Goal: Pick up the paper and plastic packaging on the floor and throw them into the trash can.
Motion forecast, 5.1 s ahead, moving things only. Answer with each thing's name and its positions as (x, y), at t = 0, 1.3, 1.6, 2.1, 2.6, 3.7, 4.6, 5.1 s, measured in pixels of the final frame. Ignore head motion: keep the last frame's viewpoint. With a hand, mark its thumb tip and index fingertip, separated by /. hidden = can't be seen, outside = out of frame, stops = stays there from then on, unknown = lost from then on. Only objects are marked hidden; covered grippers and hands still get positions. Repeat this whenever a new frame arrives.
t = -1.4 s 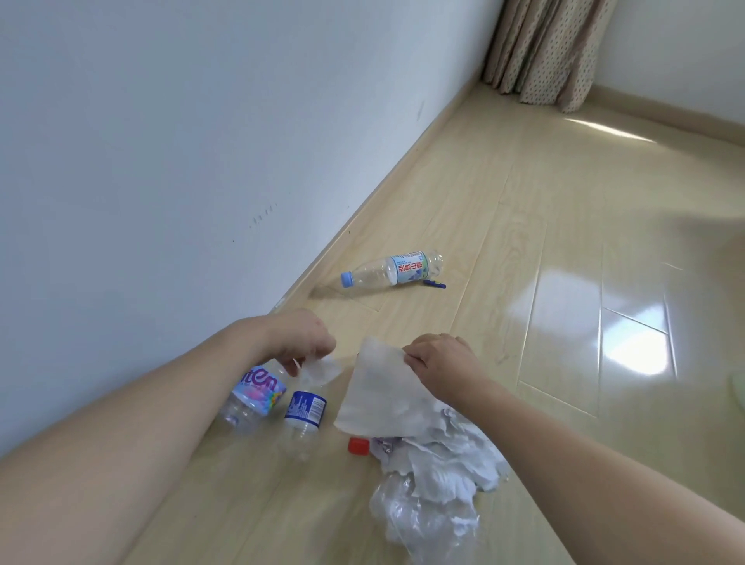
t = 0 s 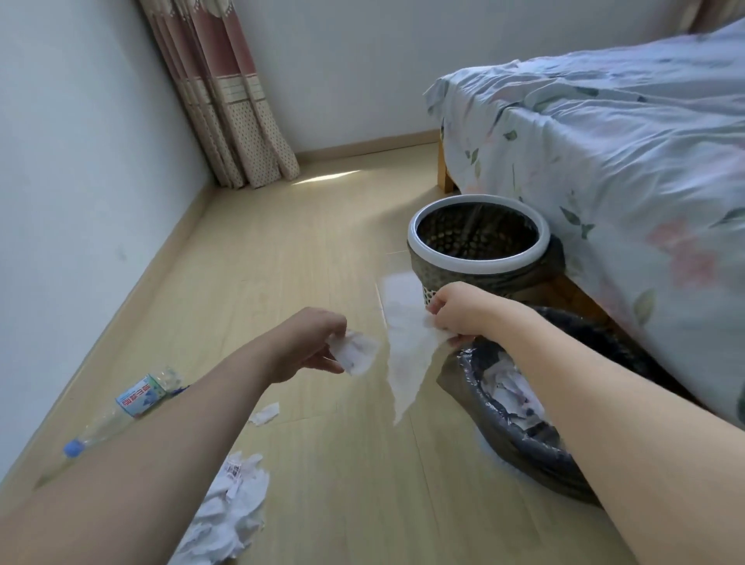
small white paper scrap: (265, 414) hidden hidden hidden (272, 381) hidden hidden hidden
crumpled white paper scrap: hidden (167, 460) (163, 469) (139, 475) (148, 447) hidden hidden hidden
left hand: (337, 336)/(343, 338) (144, 446)/(158, 448) (157, 463)/(161, 462) (116, 494)/(116, 508) (133, 441)/(136, 438) (483, 322)/(500, 327) (90, 515)/(107, 499) (89, 518)/(92, 525)
right hand: (442, 316)/(431, 320) (253, 406)/(256, 387) (258, 421)/(251, 422) (236, 416)/(227, 424) (292, 369)/(286, 376) (550, 331)/(550, 323) (165, 478)/(172, 462) (169, 476)/(167, 481)

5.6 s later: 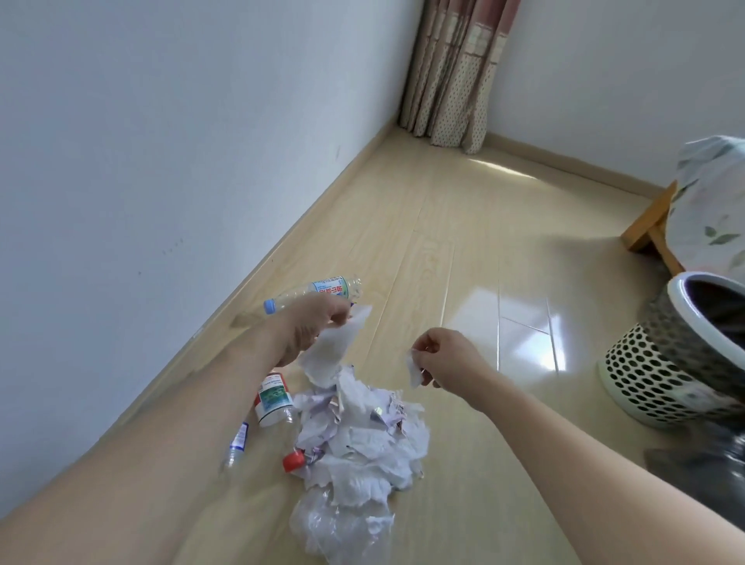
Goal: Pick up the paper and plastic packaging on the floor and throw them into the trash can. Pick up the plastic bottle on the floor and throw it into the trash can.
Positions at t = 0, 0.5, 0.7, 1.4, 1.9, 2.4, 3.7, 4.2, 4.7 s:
clear bottle with light blue cap and label: (317, 291) (317, 291) (317, 291) (317, 291) (317, 291) (317, 291) (472, 255) outside outside
clear bottle with red cap: (278, 414) (278, 414) (278, 414) (278, 414) (278, 414) (292, 413) (288, 315) (704, 305) outside
torn white tissue sheet: (332, 347) (708, 354) outside hidden hidden hidden hidden hidden hidden
narrow white tissue scrap: (414, 368) outside outside hidden hidden hidden hidden hidden hidden
left hand: (347, 320)/(347, 317) (744, 327)/(705, 314) outside (551, 323)/(543, 328) (257, 375)/(262, 360) (268, 372)/(280, 374) (290, 314)/(303, 308) (696, 325)/(671, 277) outside
right hand: (424, 355)/(416, 358) outside outside (623, 356)/(599, 350) (358, 362)/(350, 345) (322, 303)/(304, 282) (467, 239)/(493, 215) outside outside

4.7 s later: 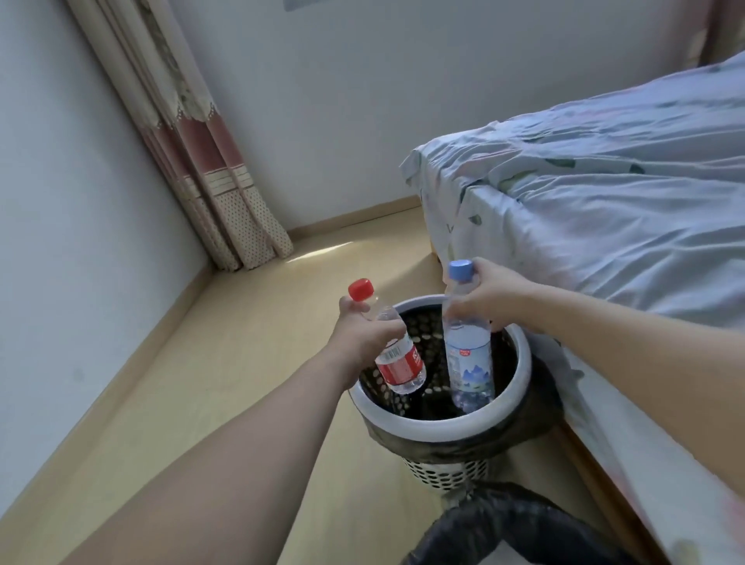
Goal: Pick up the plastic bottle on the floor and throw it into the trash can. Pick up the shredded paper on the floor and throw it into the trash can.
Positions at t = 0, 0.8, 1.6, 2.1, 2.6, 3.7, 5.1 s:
clear bottle with light blue cap and label: (467, 340) (474, 384) (470, 393) stops
clear bottle with red cap: (390, 341) (440, 400) (454, 388) stops
large clear bottle with purple label: outside outside outside outside outside outside (397, 397)
left hand: (403, 326)/(372, 303) (426, 384)/(428, 378) (305, 353)/(311, 341) outside outside outside (391, 366)/(388, 359)
right hand: (444, 310)/(451, 279) (465, 355)/(458, 353) (368, 337)/(368, 300) outside outside outside (441, 359)/(443, 342)

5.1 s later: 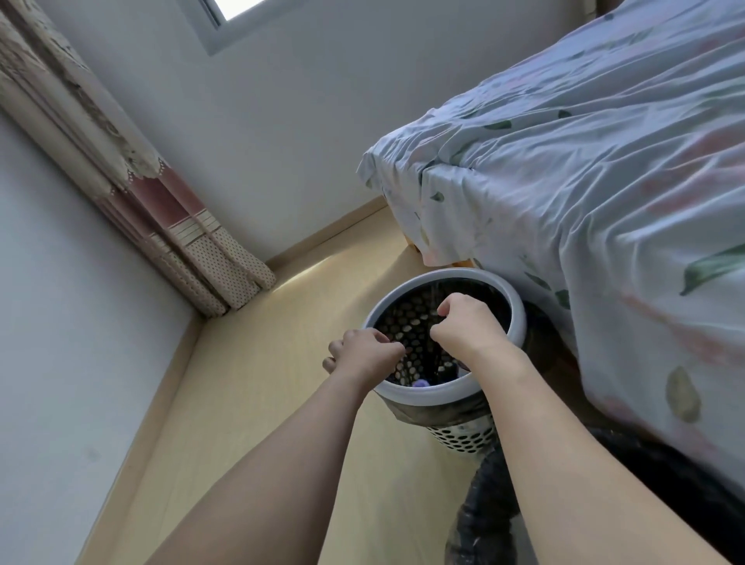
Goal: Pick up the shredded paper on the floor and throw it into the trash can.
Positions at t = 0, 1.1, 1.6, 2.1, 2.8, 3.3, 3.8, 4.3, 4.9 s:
small dark blue wrapper: outside outside outside outside outside (398, 558) outside stops
left hand: (398, 345)/(392, 341) outside outside outside outside outside (399, 526)/(417, 539) outside outside
right hand: (440, 324)/(438, 309) outside outside outside outside (424, 542)/outside (456, 485)/(462, 484) outside outside

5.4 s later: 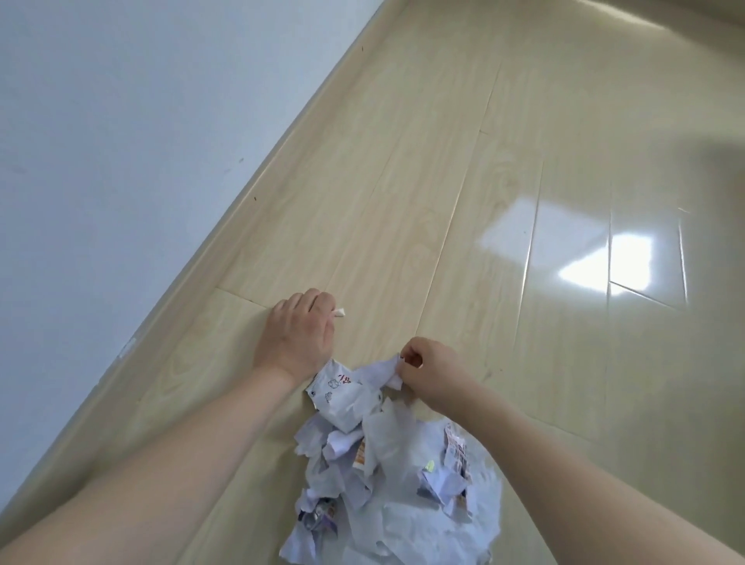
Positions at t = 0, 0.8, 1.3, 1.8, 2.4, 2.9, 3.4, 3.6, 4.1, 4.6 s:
small cream tissue scrap: (339, 312) (724, 384) outside hidden hidden hidden hidden hidden hidden hidden
triangular lilac paper scrap: (380, 373) outside outside hidden hidden hidden hidden hidden hidden hidden
white packet with cartoon print: (339, 393) (339, 393) (339, 393) (339, 393) (339, 393) (338, 390) (328, 393) (326, 391) (636, 528) outside
crumpled lilac printed scrap: (299, 543) (299, 543) (299, 543) (299, 543) (299, 543) (290, 518) (270, 465) (268, 461) (281, 517) outside
left hand: (327, 314)/(324, 316) (717, 369)/(682, 385) outside outside (293, 551)/(281, 529) (273, 520)/(259, 527) (246, 476)/(244, 471) (243, 482)/(236, 490) (263, 517)/outside outside
right hand: (402, 361)/(404, 370) outside outside outside (402, 453)/(384, 416) (353, 389)/(387, 372) (337, 377)/(341, 382) (334, 372)/(344, 380) outside/(691, 556) outside

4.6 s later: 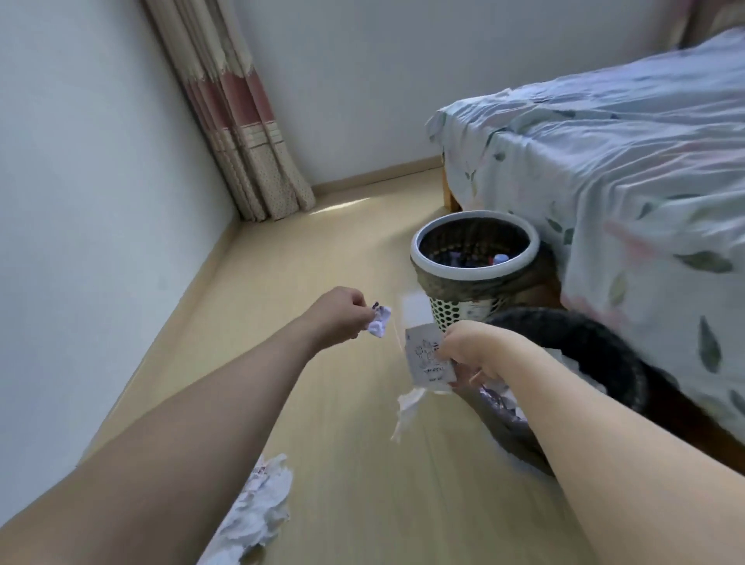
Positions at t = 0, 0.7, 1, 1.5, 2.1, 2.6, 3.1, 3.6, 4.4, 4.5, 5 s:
white packet with cartoon print: (428, 354) (584, 367) hidden hidden hidden hidden hidden hidden hidden hidden hidden
crumpled lilac printed scrap: (378, 320) (517, 374) hidden hidden hidden hidden hidden hidden hidden hidden hidden
orange and white wrapper strip: (128, 489) (128, 489) (128, 489) (128, 489) (153, 479) (148, 471) (189, 402) (478, 338) hidden hidden hidden
small off-white tissue wad: hidden hidden hidden (162, 449) (191, 446) (185, 452) (249, 397) (519, 338) hidden hidden hidden
small purple foil wrapper: (147, 555) (147, 555) (147, 555) (147, 555) (147, 555) (147, 555) (147, 555) (147, 555) (147, 555) (147, 555) (117, 560)
left hand: (364, 316)/(362, 323) (496, 369)/(505, 370) (387, 344)/(397, 341) (113, 500)/(127, 498) (162, 497)/(163, 487) (142, 490)/(151, 497) (187, 416)/(195, 426) (470, 339)/(462, 359) (122, 507)/(131, 511) (114, 545)/(118, 544) outside
right hand: (439, 353)/(439, 357) (595, 355)/(598, 359) (474, 312)/(473, 311) (197, 459)/(197, 450) (202, 445)/(207, 436) (203, 445)/(204, 451) (260, 381)/(261, 389) (519, 328)/(529, 333) (208, 448)/(206, 442) (183, 464)/(179, 460) (156, 496)/(160, 484)

